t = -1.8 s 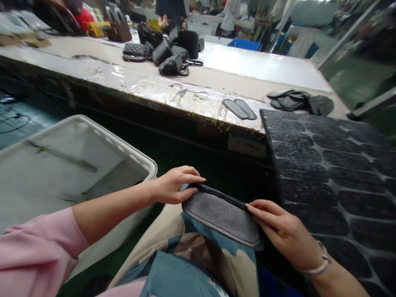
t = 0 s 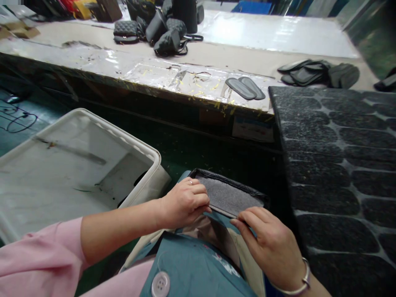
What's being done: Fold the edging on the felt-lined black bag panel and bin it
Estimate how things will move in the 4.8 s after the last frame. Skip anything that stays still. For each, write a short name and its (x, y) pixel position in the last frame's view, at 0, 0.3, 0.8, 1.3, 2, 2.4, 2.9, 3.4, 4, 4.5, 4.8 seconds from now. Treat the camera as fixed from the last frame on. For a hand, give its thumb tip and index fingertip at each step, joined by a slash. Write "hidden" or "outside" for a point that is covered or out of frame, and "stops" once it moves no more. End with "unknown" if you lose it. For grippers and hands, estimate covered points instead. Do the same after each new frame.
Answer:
left hand: (211, 208)/(205, 208) (212, 203)/(205, 207) (210, 203)/(204, 209) (205, 204)/(219, 205) (204, 212)/(223, 209) (206, 211)/(222, 210) (204, 208)/(221, 210) (204, 210)/(221, 210) (205, 211)/(218, 208) (187, 201)/(191, 191) (199, 202)/(196, 199)
right hand: (236, 222)/(239, 228) (235, 215)/(240, 225) (234, 211)/(242, 223) (234, 211)/(242, 223) (259, 233)/(260, 220) (250, 219)/(253, 224) (247, 218)/(252, 224) (258, 228)/(260, 227) (256, 220)/(266, 220) (221, 205)/(225, 205) (221, 206)/(228, 202)

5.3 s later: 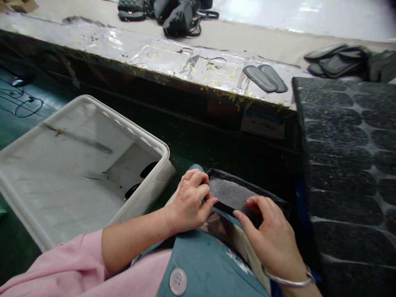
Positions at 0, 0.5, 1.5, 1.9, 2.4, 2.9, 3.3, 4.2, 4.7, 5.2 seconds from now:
felt-lined black bag panel: (244, 200) (243, 199) (243, 201) (240, 202) (241, 199) (239, 197) (250, 207) (236, 196) (232, 193) (231, 194)
left hand: (216, 199)/(209, 200) (215, 198)/(211, 201) (205, 208)/(224, 207) (203, 208)/(214, 201) (210, 198)/(207, 199) (212, 194)/(204, 196) (212, 199)/(213, 190) (229, 217)/(247, 209) (225, 219)/(242, 207) (223, 220)/(242, 208)
right hand: (238, 210)/(246, 206) (249, 214)/(248, 203) (261, 222)/(256, 211) (233, 210)/(242, 215) (232, 208)/(242, 213) (238, 210)/(241, 211) (313, 254)/(313, 242) (298, 227)/(279, 210) (296, 225)/(280, 213) (291, 221)/(280, 213)

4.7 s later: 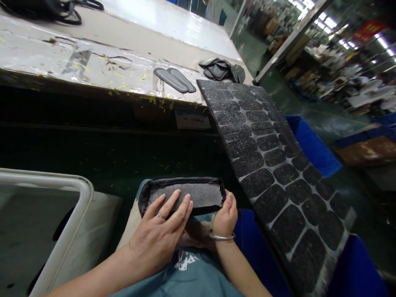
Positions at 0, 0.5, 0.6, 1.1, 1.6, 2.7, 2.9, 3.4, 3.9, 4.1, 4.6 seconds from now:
felt-lined black bag panel: (182, 197) (182, 198) (181, 198) (182, 198) (183, 197) (185, 197) (185, 197) (189, 198) (189, 199) stops
left hand: (183, 228)/(193, 206) (181, 230)/(192, 207) (181, 231)/(193, 207) (182, 230)/(194, 207) (182, 230)/(194, 207) (182, 228)/(193, 206) (183, 227)/(194, 206) (185, 225)/(195, 207) (187, 226)/(198, 205) stops
right hand: (232, 195)/(222, 190) (228, 194)/(222, 190) (228, 194)/(221, 190) (227, 194)/(221, 184) (224, 205)/(225, 192) stops

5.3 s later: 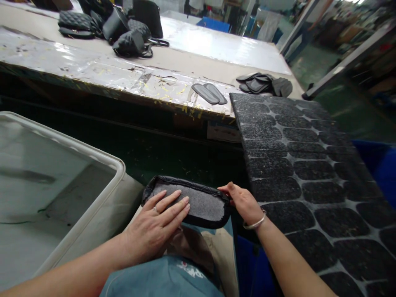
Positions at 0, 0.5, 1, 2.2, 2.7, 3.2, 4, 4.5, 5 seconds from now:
left hand: (180, 226)/(192, 208) (179, 226)/(190, 211) (179, 226)/(190, 211) (216, 197)/(217, 197) (219, 198)/(217, 197) (217, 197)/(217, 199) (198, 204)/(211, 202) (193, 204)/(206, 205) (194, 202)/(206, 203)
right hand: (227, 183)/(215, 192) (225, 194)/(215, 190) (225, 195)/(215, 191) (227, 206)/(228, 200) (230, 206)/(227, 201) (223, 199)/(228, 203) (223, 190)/(225, 194) (214, 199)/(224, 197) (222, 196)/(224, 198)

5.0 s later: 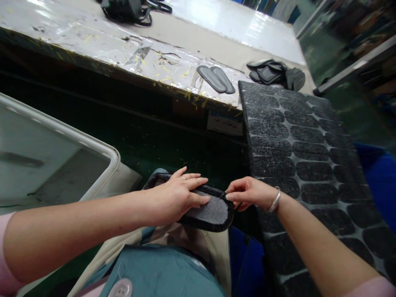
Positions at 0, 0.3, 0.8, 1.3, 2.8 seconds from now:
right hand: (226, 198)/(226, 199) (224, 198)/(233, 206) (218, 196)/(233, 202) (230, 207)/(222, 200) (214, 196)/(227, 203)

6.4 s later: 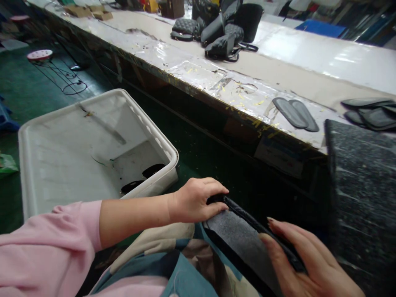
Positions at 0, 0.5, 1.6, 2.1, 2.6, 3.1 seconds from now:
felt-lined black bag panel: (251, 246) (239, 237) (243, 238) (244, 242) stops
left hand: (228, 209)/(232, 197) (222, 203)/(223, 205) (225, 205)/(226, 207) (219, 207)/(223, 212) (228, 196)/(225, 191) (223, 203)/(231, 199)
right hand: (275, 245)/(278, 225) (233, 209)/(230, 204) (234, 208)/(232, 208) (236, 213)/(226, 204) (238, 195)/(238, 195) (227, 202)/(228, 203)

